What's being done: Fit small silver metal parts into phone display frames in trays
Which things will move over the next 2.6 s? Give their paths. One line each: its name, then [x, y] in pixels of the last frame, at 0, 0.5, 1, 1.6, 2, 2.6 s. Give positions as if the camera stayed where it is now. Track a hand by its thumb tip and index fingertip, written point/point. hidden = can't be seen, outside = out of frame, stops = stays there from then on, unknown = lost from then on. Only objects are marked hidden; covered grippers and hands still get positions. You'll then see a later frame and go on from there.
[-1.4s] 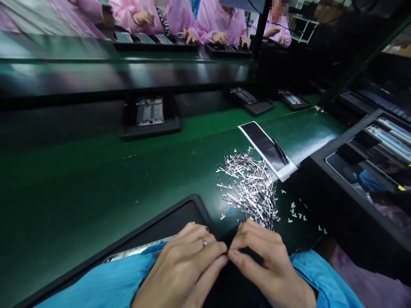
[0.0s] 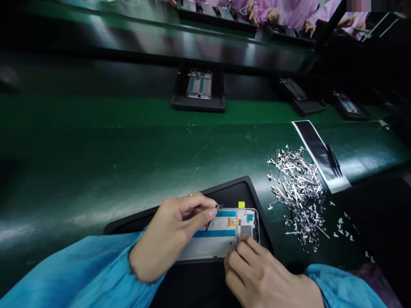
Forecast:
small silver metal strip: [217, 208] [239, 201] [239, 203] [238, 202] [239, 204] [234, 202]
left hand: [217, 208]/[222, 215] [238, 199]/[239, 210] [239, 197]/[238, 209] [233, 198]/[240, 208] [230, 203]/[239, 206] [226, 201]/[233, 207]
right hand: [234, 267]/[233, 278] [245, 263]/[230, 259] [251, 245]/[238, 222] [251, 242]/[237, 224] [249, 241]/[236, 225] [248, 238]/[235, 224]

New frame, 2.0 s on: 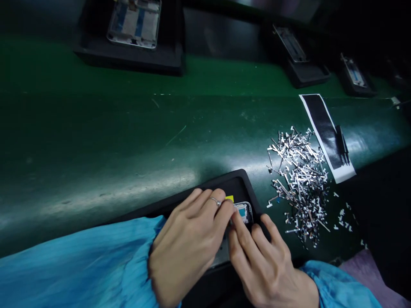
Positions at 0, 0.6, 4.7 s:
black tray with phone display frame: [134, 29] [134, 29] [218, 247]
left hand: [220, 214]/[232, 209] [213, 210]/[225, 213] [239, 257]/[239, 227]
right hand: [245, 257]/[228, 233] [244, 254]/[227, 233] [325, 241]/[318, 242]

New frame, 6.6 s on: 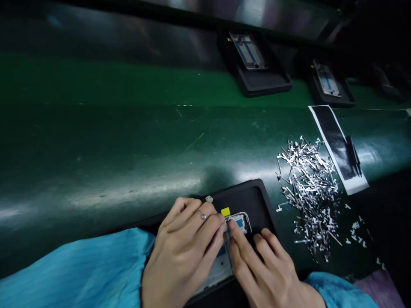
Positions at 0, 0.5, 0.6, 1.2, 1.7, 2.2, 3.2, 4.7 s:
left hand: [222, 221]/[226, 232] [214, 220]/[224, 231] [211, 223]/[224, 227] [210, 225]/[226, 222] [208, 227]/[226, 222] [207, 225]/[226, 228] [219, 220]/[228, 232] [218, 222]/[231, 221]
right hand: [250, 267]/[229, 245] [247, 271]/[227, 245] [246, 270]/[226, 244] [244, 269]/[226, 249] [239, 267]/[226, 252] [245, 261]/[231, 249] [248, 257]/[235, 244] [243, 267]/[228, 248]

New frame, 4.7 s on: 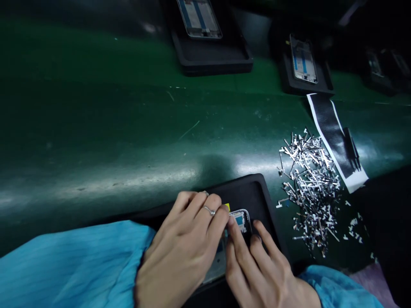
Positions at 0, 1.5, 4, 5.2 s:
black tray with phone display frame: [207, 29] [207, 29] hidden [223, 220]
small silver metal strip: [229, 214] [214, 218] hidden hidden
left hand: [214, 221]/[228, 218] [204, 213]/[198, 211] unknown
right hand: [240, 267]/[224, 246] [241, 272]/[222, 248] [313, 234]/[310, 222] [292, 206]/[293, 214]

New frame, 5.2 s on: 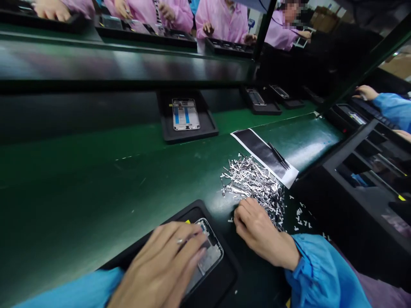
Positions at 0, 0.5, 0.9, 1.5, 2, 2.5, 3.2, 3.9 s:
black tray with phone display frame: [177, 261] [173, 260] [170, 279] stops
small silver metal strip: hidden [243, 204] [228, 229] [221, 258] [153, 248] [184, 229] [189, 228] [188, 227]
left hand: [196, 259]/[210, 243] [198, 234]/[212, 239] [221, 231]/[226, 243] [211, 261]/[225, 275] [150, 241]/[153, 255] [179, 227]/[186, 235] [174, 229]/[187, 241] [173, 227]/[187, 237]
right hand: [238, 220]/[239, 226] [240, 231]/[235, 226] [227, 238]/[232, 253] [226, 255]/[227, 271] [302, 227]/[302, 230] [216, 264]/[195, 249] [204, 267]/[190, 254] [200, 269]/[191, 253]

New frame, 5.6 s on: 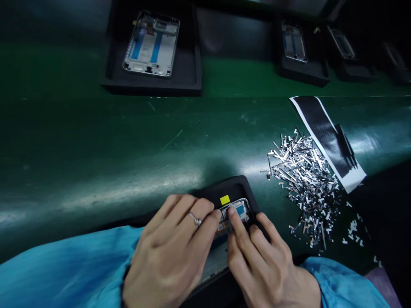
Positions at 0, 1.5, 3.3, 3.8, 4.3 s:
small silver metal strip: [223, 209] [206, 214] hidden hidden hidden
right hand: [241, 260]/[227, 238] [237, 264]/[214, 243] [312, 216]/[312, 202] [317, 212]/[302, 209] [316, 204]/[305, 210]

